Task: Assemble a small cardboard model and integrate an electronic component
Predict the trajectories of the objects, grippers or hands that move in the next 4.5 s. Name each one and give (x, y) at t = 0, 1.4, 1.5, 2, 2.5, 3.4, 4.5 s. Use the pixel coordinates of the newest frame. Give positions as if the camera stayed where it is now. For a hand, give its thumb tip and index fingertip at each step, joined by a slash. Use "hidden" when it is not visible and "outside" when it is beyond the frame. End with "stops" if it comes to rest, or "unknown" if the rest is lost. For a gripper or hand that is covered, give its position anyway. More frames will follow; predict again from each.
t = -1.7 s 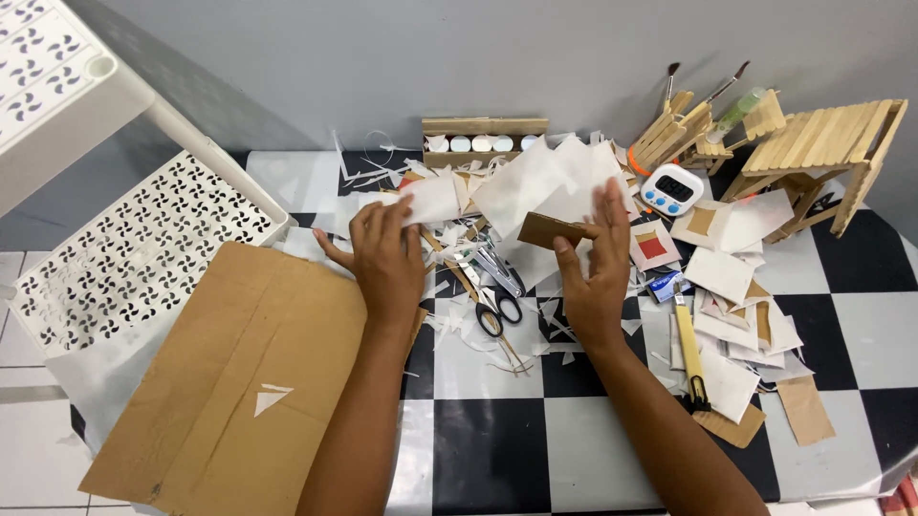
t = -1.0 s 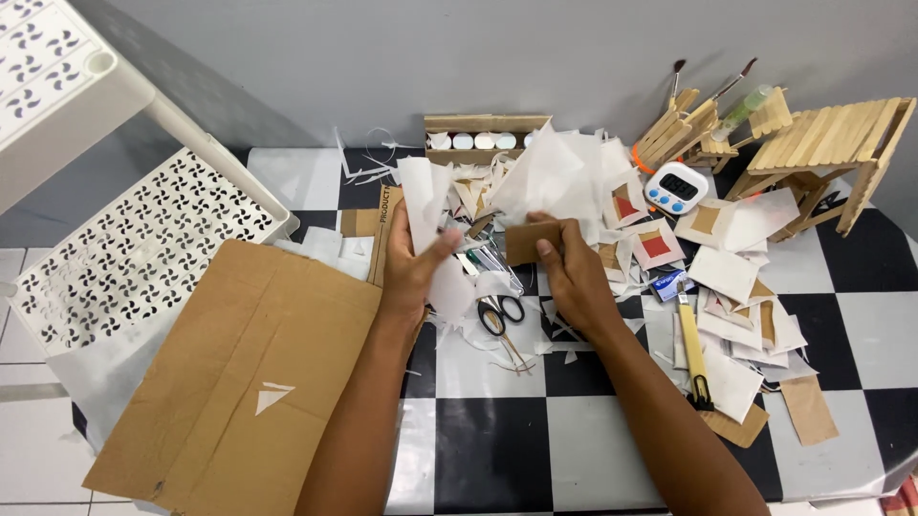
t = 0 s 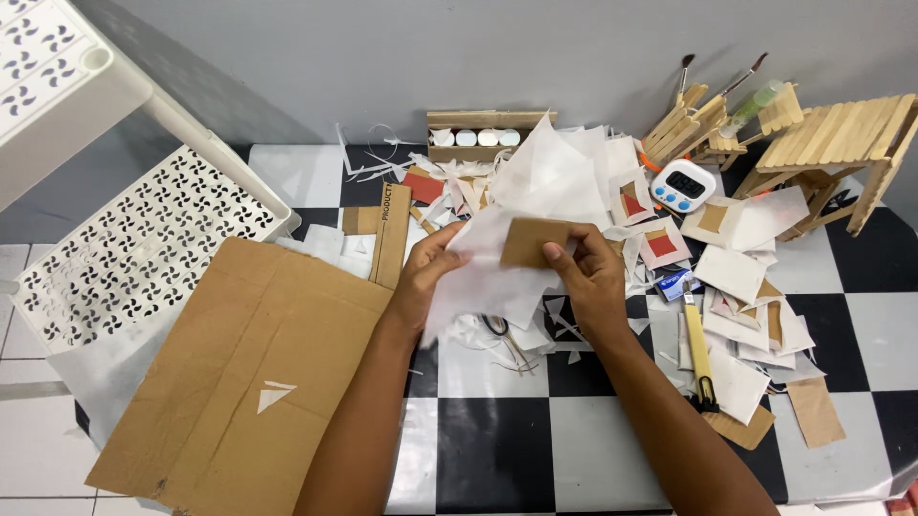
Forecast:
small brown cardboard rectangle: (534, 242) (512, 269) (511, 269) (543, 241) (517, 276) (506, 274) (506, 272)
thin white paper sheet: (485, 275) (524, 329) (526, 332) (535, 305) (518, 331) stops
left hand: (464, 260)/(479, 237) (498, 277)/(496, 254) (496, 270)/(497, 266) (492, 273)/(485, 272) (479, 271)/(510, 262) (501, 274)/(514, 269) (501, 276)/(514, 268)
right hand: (551, 246)/(553, 234) (528, 275)/(540, 209) (530, 272)/(536, 215) (561, 243)/(562, 215) (523, 267)/(524, 240) (520, 273)/(523, 249) (520, 270)/(528, 250)

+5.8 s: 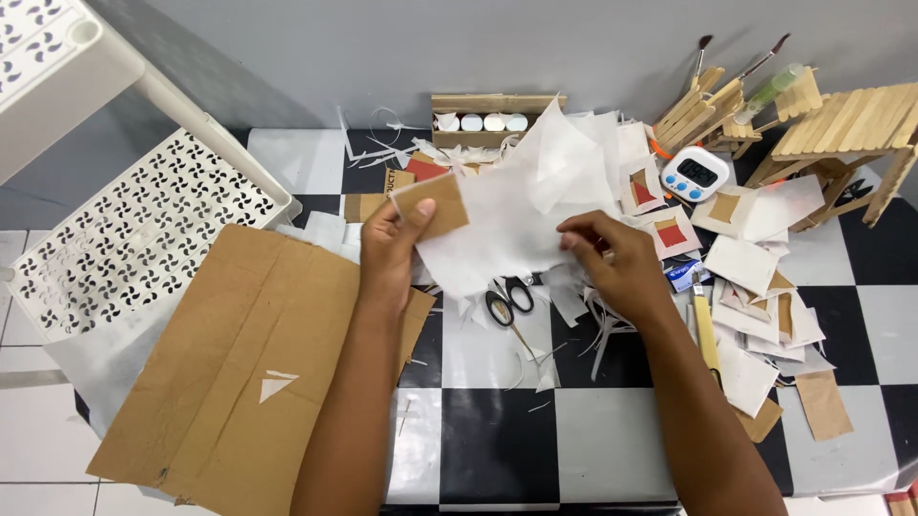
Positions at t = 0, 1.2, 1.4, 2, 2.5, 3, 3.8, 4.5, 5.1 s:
small brown cardboard rectangle: (432, 206) (392, 189) (450, 208) (512, 239) (477, 257) (510, 249) (519, 248) stops
thin white paper sheet: (491, 229) (460, 185) (508, 218) (521, 273) (514, 254) (511, 292) (515, 293) stops
green-handled scissors: hidden (502, 254) (521, 296) (551, 250) (556, 256) (534, 274) (556, 253) (580, 240) (584, 240)
left hand: (429, 201)/(434, 197) (387, 191)/(383, 180) (453, 208)/(451, 197) (508, 240)/(514, 229) (479, 218)/(498, 219) (513, 246)/(520, 231) (527, 261)/(527, 232) (514, 252)/(521, 231) (511, 254)/(518, 239)
right hand: (565, 238)/(560, 232) (546, 275)/(518, 261) (547, 296)/(502, 272) (529, 254)/(545, 243) (548, 257)/(566, 255) (541, 273)/(527, 249) (531, 247)/(556, 229) (557, 242)/(582, 220) (562, 243)/(586, 221)

